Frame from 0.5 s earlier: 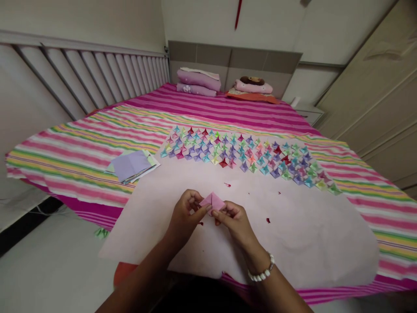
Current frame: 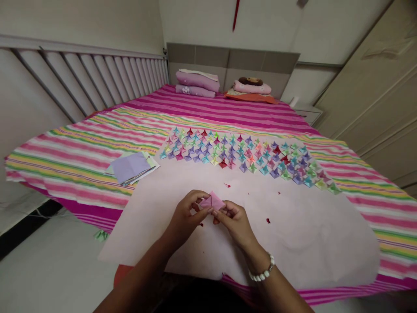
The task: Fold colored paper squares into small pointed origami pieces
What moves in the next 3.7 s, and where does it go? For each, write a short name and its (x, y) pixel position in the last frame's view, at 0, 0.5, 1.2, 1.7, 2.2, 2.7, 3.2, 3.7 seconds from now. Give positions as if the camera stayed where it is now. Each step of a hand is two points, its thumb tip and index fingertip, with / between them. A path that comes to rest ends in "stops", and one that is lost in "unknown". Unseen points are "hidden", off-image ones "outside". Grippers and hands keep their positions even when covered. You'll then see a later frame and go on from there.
right hand: (211, 212)/(215, 214) (215, 209)/(215, 197) (217, 208)/(218, 204) (218, 207)/(217, 194) (212, 205)/(214, 208) (216, 203)/(215, 208) (217, 202)/(218, 204) (215, 205)/(221, 204)

